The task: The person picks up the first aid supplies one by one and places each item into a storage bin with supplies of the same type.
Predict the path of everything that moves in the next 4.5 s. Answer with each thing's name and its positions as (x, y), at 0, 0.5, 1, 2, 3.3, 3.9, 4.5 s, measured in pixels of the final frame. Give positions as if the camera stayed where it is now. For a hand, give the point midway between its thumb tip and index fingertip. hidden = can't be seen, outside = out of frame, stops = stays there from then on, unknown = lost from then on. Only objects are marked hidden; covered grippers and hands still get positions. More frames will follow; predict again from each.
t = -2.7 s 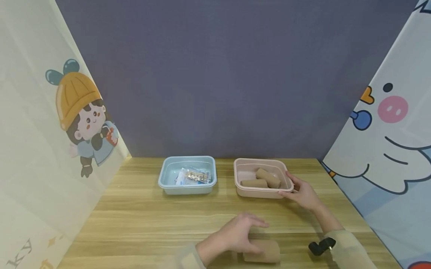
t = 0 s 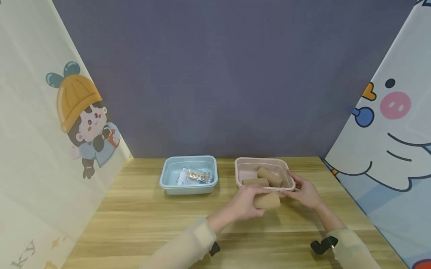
tan bandage roll: (266, 200) (268, 180) (261, 173) (259, 171) (256, 168) stops
left hand: (271, 202) (272, 183) (264, 173) (263, 171) (260, 169) (259, 169) (256, 168)

